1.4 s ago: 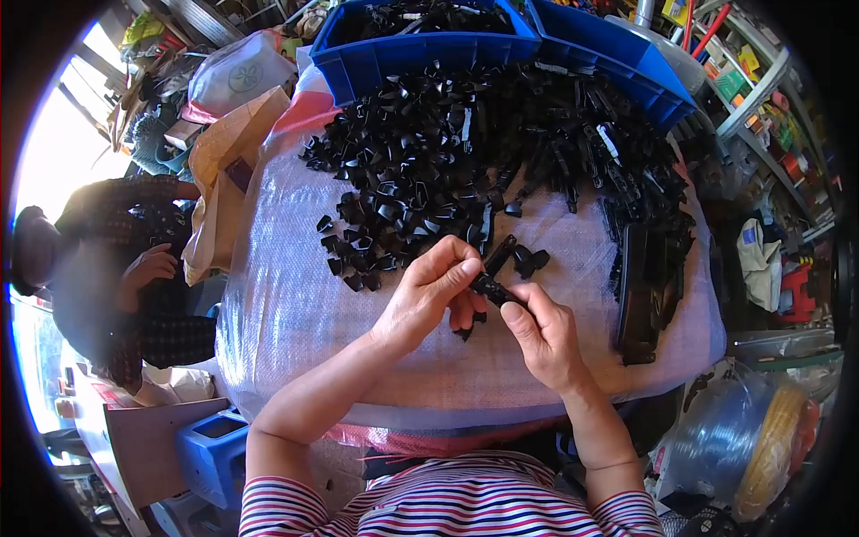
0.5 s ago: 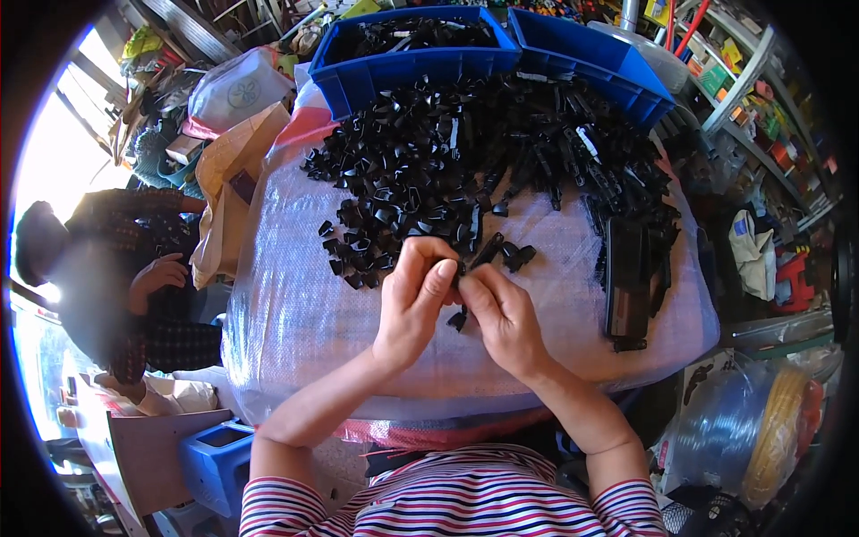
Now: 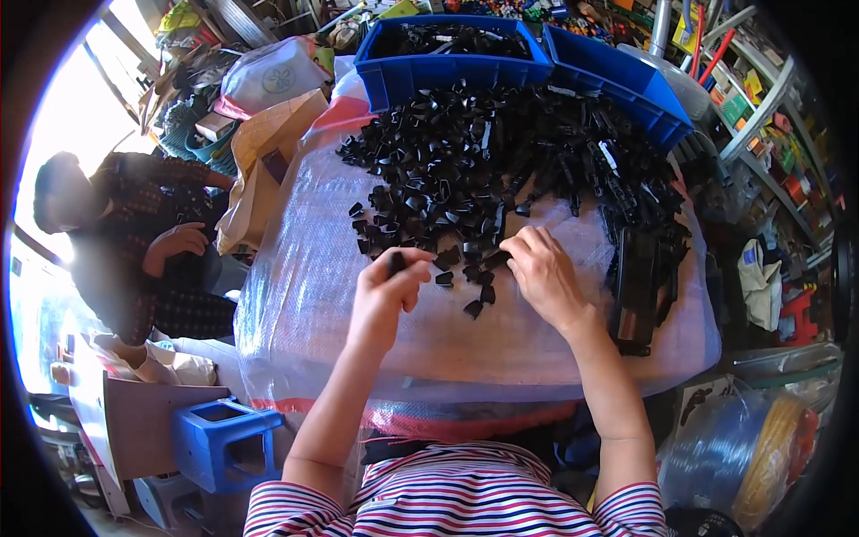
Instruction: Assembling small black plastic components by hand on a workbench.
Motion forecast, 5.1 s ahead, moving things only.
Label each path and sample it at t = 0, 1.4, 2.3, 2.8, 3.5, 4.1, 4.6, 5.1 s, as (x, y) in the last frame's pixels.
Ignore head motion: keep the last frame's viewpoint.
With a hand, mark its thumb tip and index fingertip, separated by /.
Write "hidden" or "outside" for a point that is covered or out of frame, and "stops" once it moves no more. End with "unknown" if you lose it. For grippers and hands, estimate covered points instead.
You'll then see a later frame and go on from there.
long black plastic part: (396, 264) (442, 281) (393, 278) (447, 260) (443, 283) (442, 276) (455, 304) (385, 296)
long black plastic part: (498, 258) (509, 310) hidden hidden hidden hidden hidden (415, 300)
long black plastic part: hidden hidden hidden (528, 271) (518, 322) (526, 312) (502, 311) (408, 304)
left hand: (413, 265)/(422, 259) (466, 276)/(469, 277) (394, 279)/(403, 267) (437, 270)/(437, 247) (481, 305)/(485, 262) (480, 284)/(480, 280) (492, 299)/(487, 293) (394, 290)/(410, 268)
right hand: (517, 260)/(508, 247) (507, 322)/(514, 308) (534, 212)/(526, 200) (529, 279)/(536, 264) (491, 327)/(500, 298) (522, 318)/(525, 304) (504, 316)/(506, 317) (565, 176)/(573, 153)

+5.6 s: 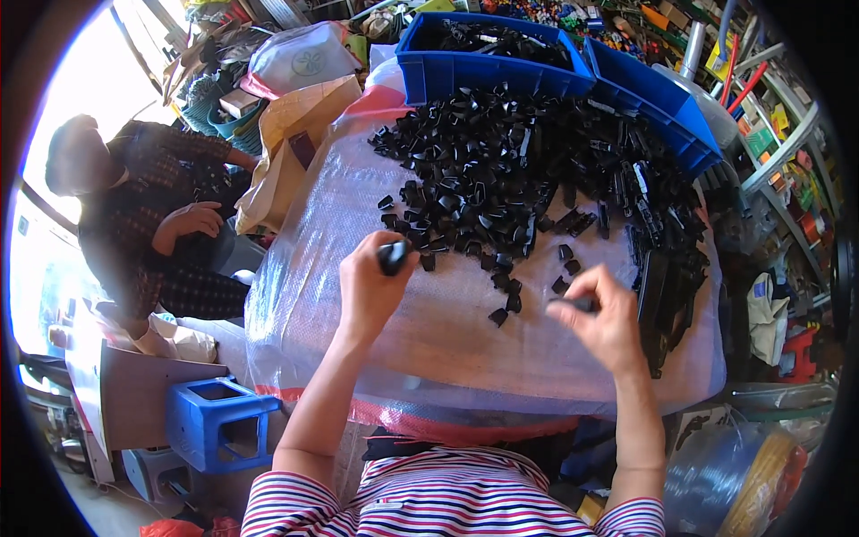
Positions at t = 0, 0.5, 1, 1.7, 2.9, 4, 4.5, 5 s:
long black plastic part: (392, 256) (465, 279) (500, 297) (494, 289) (439, 266) hidden hidden hidden
long black plastic part: (392, 256) (465, 279) (508, 301) (508, 292) (442, 268) hidden hidden hidden
long black plastic part: (392, 256) (465, 279) (503, 299) (501, 291) (441, 268) hidden hidden hidden
long black plastic part: (578, 305) (562, 336) (555, 336) (558, 343) (443, 268) hidden hidden hidden
long black plastic part: hidden hidden hidden hidden hidden (563, 265) (534, 334) hidden
left hand: (416, 254)/(404, 250) (480, 307)/(482, 268) (530, 328)/(531, 299) (530, 301)/(522, 296) (433, 244)/(444, 245) (400, 259)/(392, 248) (511, 307)/(515, 296) (458, 289)/(462, 286)
right hand: (553, 310)/(574, 296) (535, 350)/(548, 309) (523, 352)/(546, 325) (554, 350)/(559, 334) (592, 234)/(586, 219) (550, 270)/(561, 258) (517, 344)/(529, 318) unknown

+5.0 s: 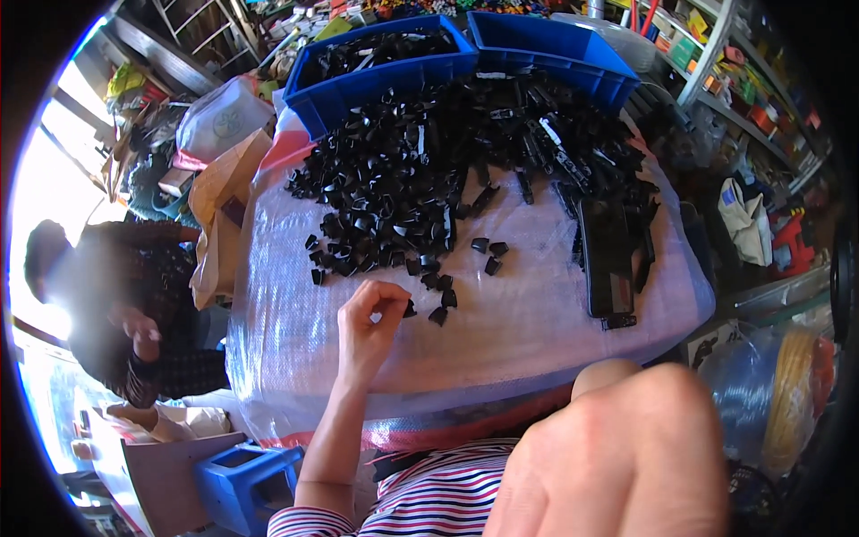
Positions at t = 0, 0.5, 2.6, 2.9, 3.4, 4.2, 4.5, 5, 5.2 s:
long black plastic part: hidden hidden (473, 336) (500, 322) (474, 329) (379, 309) (305, 283) (401, 313) (404, 304)
long black plastic part: (483, 200) (483, 200) (483, 200) (483, 200) (483, 200) (446, 228) (501, 217) (472, 317) (478, 310)
left hand: (398, 303)/(400, 299) (402, 305)/(403, 297) (441, 307)/(449, 303) (427, 295)/(441, 300) (439, 303)/(447, 306) (354, 289)/(387, 286) (315, 278)/(304, 270) (440, 314)/(438, 306) (436, 296)/(443, 298)

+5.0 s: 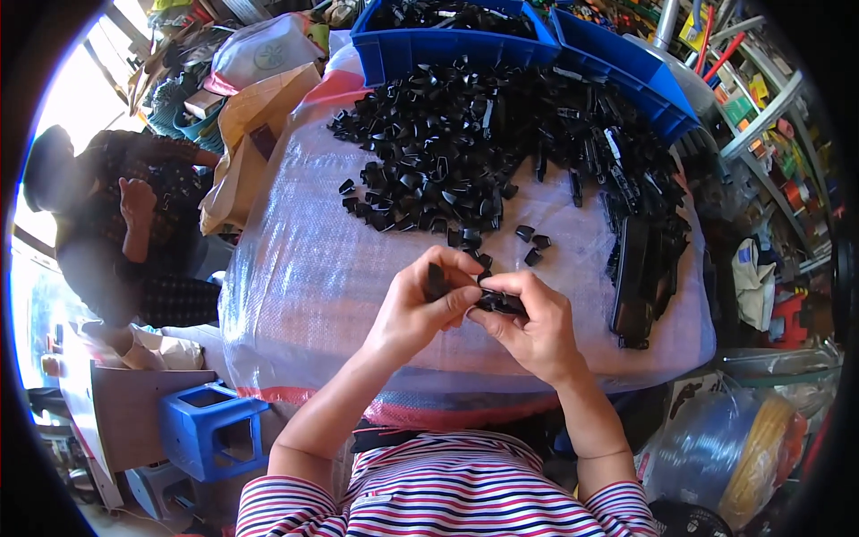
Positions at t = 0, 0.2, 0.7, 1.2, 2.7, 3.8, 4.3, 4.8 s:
long black plastic part: (436, 282) (441, 273) (445, 285) (397, 291) (451, 279) (398, 275) (487, 299) (456, 295)
long black plastic part: (502, 302) (509, 297) (505, 306) (419, 277) (459, 260) (413, 257) (489, 298) (462, 283)
long black plastic part: hidden hidden hidden hidden (534, 306) (423, 258) (487, 299) (473, 280)
long black plastic part: (576, 188) (576, 188) (576, 188) (576, 188) (576, 188) (570, 195) (552, 309) (527, 309)
left hand: (478, 292)/(476, 283) (477, 272)/(482, 276) (485, 282)/(486, 279) (402, 264)/(427, 260) (489, 265)/(495, 264) (412, 254)/(419, 232) (471, 304)/(473, 287) (486, 289)/(496, 282)
right hand: (475, 315)/(489, 281) (492, 311)/(507, 281) (513, 319)/(511, 309) (530, 204)/(543, 202) (523, 314)/(535, 294) (560, 196)/(568, 177) (546, 310)/(563, 300) (497, 316)/(514, 288)

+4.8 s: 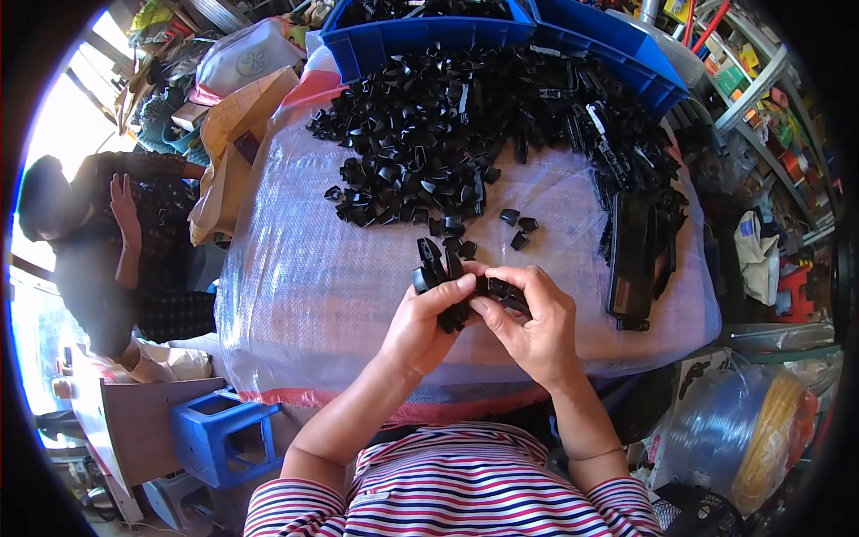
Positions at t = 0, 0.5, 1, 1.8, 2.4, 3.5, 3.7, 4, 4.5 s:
long black plastic part: (436, 285) (424, 278) (421, 282) (414, 298) (348, 276) (381, 190) (398, 84) hidden hidden
long black plastic part: (439, 273) (424, 274) (422, 278) (415, 295) (356, 270) (381, 190) (398, 84) hidden hidden
long black plastic part: (452, 268) (428, 275) (426, 278) (416, 295) (360, 269) (381, 190) (398, 84) hidden hidden
long black plastic part: (506, 294) (505, 304) (491, 305) (476, 304) (367, 261) (378, 188) (401, 77) hidden hidden
left hand: (465, 277)/(477, 268) (454, 268)/(458, 271) (460, 279)/(461, 279) (455, 286)/(447, 287) (366, 258)/(382, 249) (389, 153)/(400, 161) (402, 53)/(409, 63) outside (384, 195)/(388, 184)
right hand: (478, 303)/(494, 274) (504, 310)/(509, 296) (497, 311)/(504, 303) (477, 307)/(488, 306) (462, 259)/(507, 193) (459, 204)/(453, 177) (456, 211)/(458, 194) (447, 220)/(450, 204) (467, 185)/(479, 176)

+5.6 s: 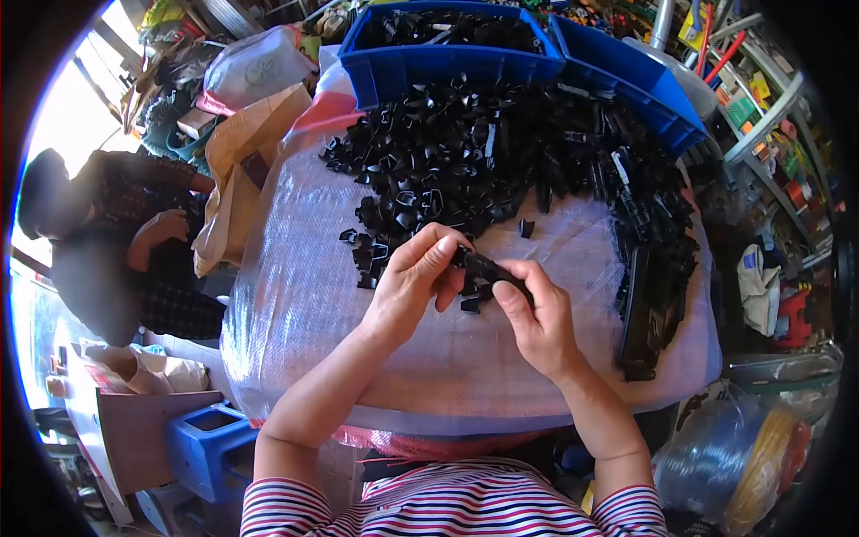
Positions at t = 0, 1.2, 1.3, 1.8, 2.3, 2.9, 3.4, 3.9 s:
long black plastic part: (494, 275) (400, 244) (406, 267) (447, 301) (435, 307) (453, 344) (376, 306) (481, 295)
long black plastic part: hidden hidden hidden (528, 300) (508, 322) (495, 334) (390, 302) (481, 295)
left hand: (448, 236)/(465, 251) (381, 220)/(412, 229) (393, 240)/(408, 246) (460, 300)/(466, 287) (465, 296)/(476, 295) (481, 323)/(484, 316) (384, 282)/(396, 260) (467, 295)/(484, 270)
right hand: (496, 286)/(499, 267) (530, 182)/(543, 175) (541, 180)/(553, 165) (521, 305)/(535, 286) (502, 333)/(507, 308) (503, 327)/(508, 332) (551, 172)/(563, 164) (530, 301)/(540, 284)

